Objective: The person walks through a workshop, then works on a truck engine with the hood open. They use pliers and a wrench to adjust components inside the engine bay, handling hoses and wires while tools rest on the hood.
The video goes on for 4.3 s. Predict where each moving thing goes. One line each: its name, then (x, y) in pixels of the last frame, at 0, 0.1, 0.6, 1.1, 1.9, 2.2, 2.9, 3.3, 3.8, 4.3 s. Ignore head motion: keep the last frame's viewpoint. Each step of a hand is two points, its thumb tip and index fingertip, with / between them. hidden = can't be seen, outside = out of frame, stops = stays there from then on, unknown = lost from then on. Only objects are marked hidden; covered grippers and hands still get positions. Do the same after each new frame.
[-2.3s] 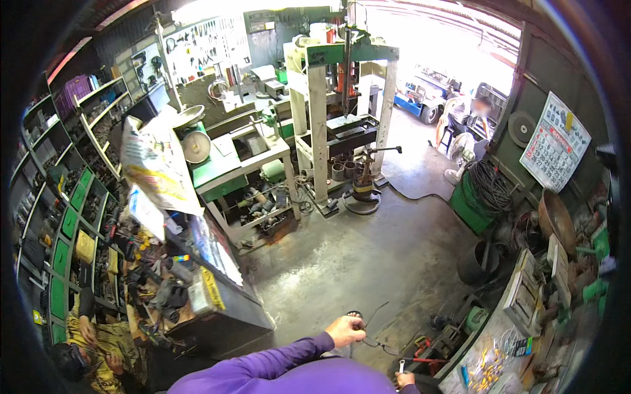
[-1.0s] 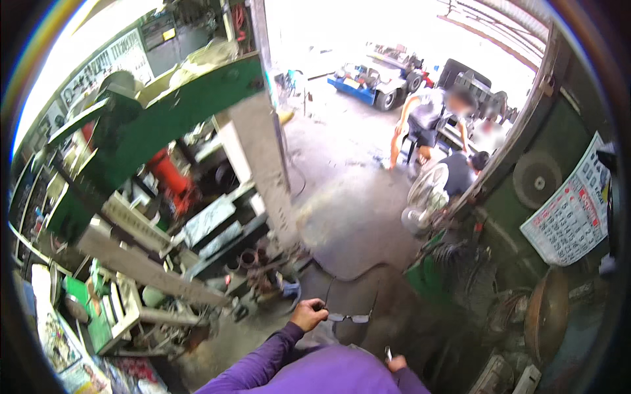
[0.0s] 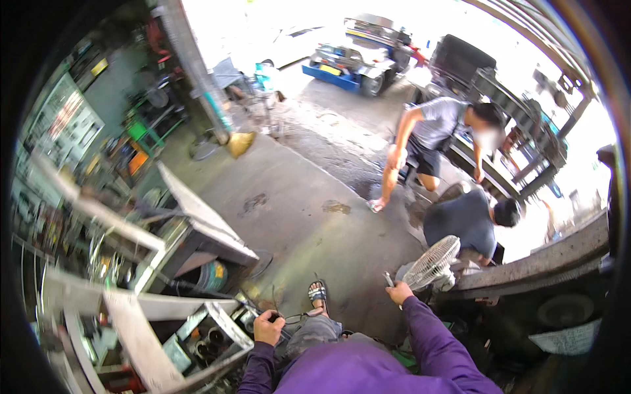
black-framed eyeglasses: (293, 319) (286, 294) (289, 190) (291, 150) (265, 104) (264, 104) (246, 102) (208, 108) (177, 135) (137, 163)
silver combination wrench: (390, 282) (381, 278) (377, 271) (357, 173) (336, 148) (327, 132) hidden hidden (224, 121) (162, 148)
left hand: (281, 318)/(280, 318) (273, 295)/(273, 294) (267, 183)/(269, 184) (274, 142)/(276, 144) (253, 103)/(252, 106) (253, 103)/(251, 107) (238, 106)/(235, 111) (200, 115)/(200, 118) (173, 141)/(173, 146) (135, 168)/(135, 170)
right hand: (386, 288)/(392, 287) (378, 286)/(383, 287) (374, 274)/(375, 279) (357, 176)/(359, 181) (332, 151)/(335, 155) (326, 134)/(330, 137) (306, 121)/(309, 121) (276, 117)/(278, 117) (226, 121)/(228, 121) (163, 146)/(165, 146)

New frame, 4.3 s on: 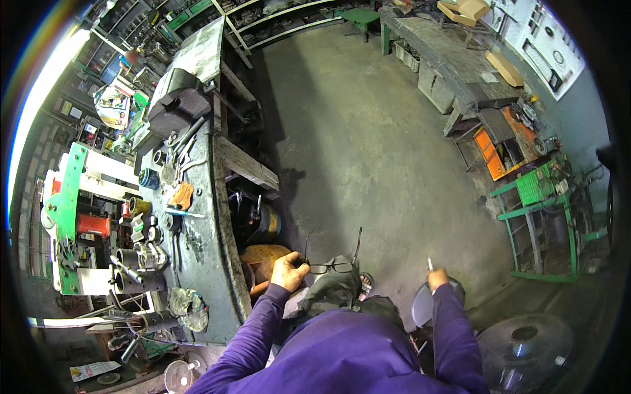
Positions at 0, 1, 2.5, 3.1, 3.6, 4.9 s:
black-framed eyeglasses: (330, 266) (413, 139) (426, 95) (387, 48) (352, 20) outside
silver combination wrench: (431, 266) (457, 184) (461, 157) (439, 92) (418, 85) hidden
left hand: (306, 267)/(305, 265) (400, 136)/(395, 140) (416, 95)/(409, 100) (375, 47)/(371, 51) (341, 20)/(338, 23) outside/(293, 1)
right hand: (428, 272)/(429, 273) (458, 188)/(459, 192) (465, 162)/(467, 165) (435, 92)/(438, 98) (417, 87)/(421, 91) (344, 27)/(348, 29)

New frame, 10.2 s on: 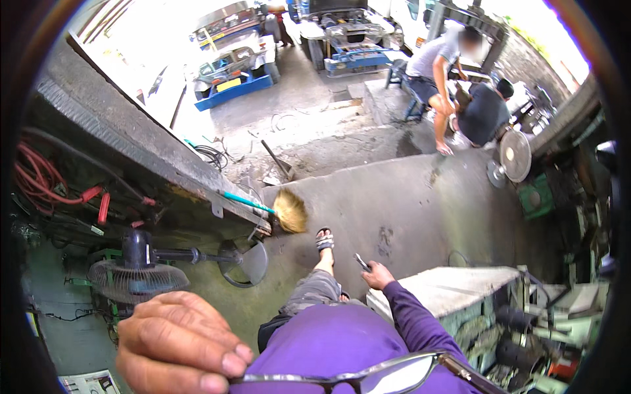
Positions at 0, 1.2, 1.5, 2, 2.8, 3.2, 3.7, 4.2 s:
silver combination wrench: (364, 264) (390, 124) (391, 126) (387, 133) (372, 108) (365, 103) (366, 80) (381, 75)
left hand: outside/(225, 388) outside (286, 52)/(282, 50) (288, 126)/(284, 128) (298, 92)/(298, 94) (304, 86)/(304, 87) (323, 74)/(323, 76) (361, 56)/(361, 57)
right hand: (363, 274)/(369, 271) (391, 126)/(394, 129) (392, 128)/(396, 132) (386, 134)/(390, 139) (368, 107)/(371, 111) (362, 102)/(365, 107) (364, 79)/(366, 83) (379, 74)/(380, 77)

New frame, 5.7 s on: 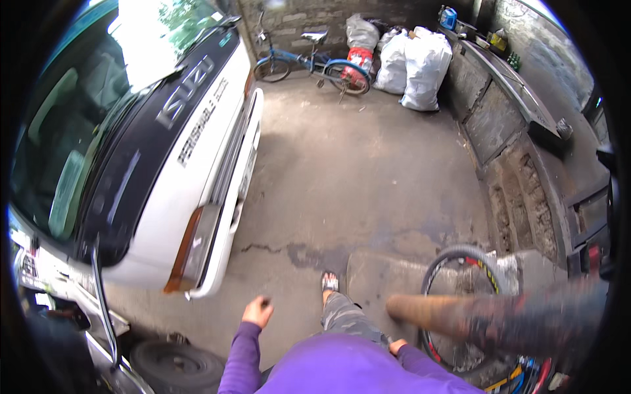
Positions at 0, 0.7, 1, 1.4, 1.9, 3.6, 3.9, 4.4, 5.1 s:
silver combination wrench: (390, 342) (397, 185) (398, 168) (388, 102) (361, 50) (311, 70) (288, 106) (301, 187) (231, 296)
left hand: (271, 311)/(268, 303) (274, 186)/(270, 191) (296, 100)/(294, 103) (295, 113)/(291, 120) (284, 74)/(281, 79) (334, 120)/(333, 128) (365, 144)/(367, 150) (384, 162)/(385, 165) (298, 331)/(293, 328)
right hand: (390, 344)/(393, 347) (394, 185)/(397, 190) (395, 168)/(399, 173) (386, 104)/(388, 106) (361, 51)/(362, 53) (316, 69)/(316, 71) (294, 101)/(290, 106) (301, 178)/(295, 190) (232, 289)/(234, 288)

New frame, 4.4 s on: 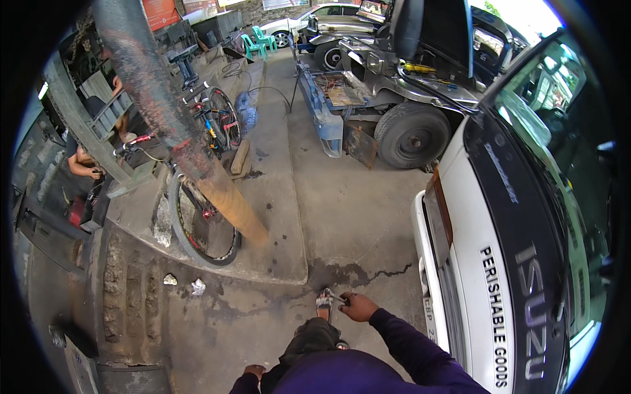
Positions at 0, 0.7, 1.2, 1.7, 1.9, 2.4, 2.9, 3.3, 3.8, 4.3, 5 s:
silver combination wrench: (339, 299) (364, 185) (383, 139) (395, 143) (394, 144) (437, 162) (467, 113) (446, 88) (440, 94) (431, 75) (421, 70)
left hand: (264, 369)/(264, 369) (302, 181)/(308, 183) (345, 101)/(348, 104) (344, 93)/(345, 92) (342, 93)/(343, 93) (366, 96)/(365, 96) (423, 86)/(423, 84) (421, 87)/(419, 83) (416, 86)/(413, 80) (431, 72)/(429, 75) (422, 70)/(422, 72)
right hand: (341, 307)/(346, 298) (365, 189)/(366, 193) (383, 144)/(384, 147) (391, 143)/(393, 150) (391, 144)/(395, 150) (435, 162)/(436, 166) (464, 114)/(463, 115) (450, 90)/(449, 89) (445, 95)/(445, 95) (439, 77)/(438, 79) (442, 83)/(440, 83)

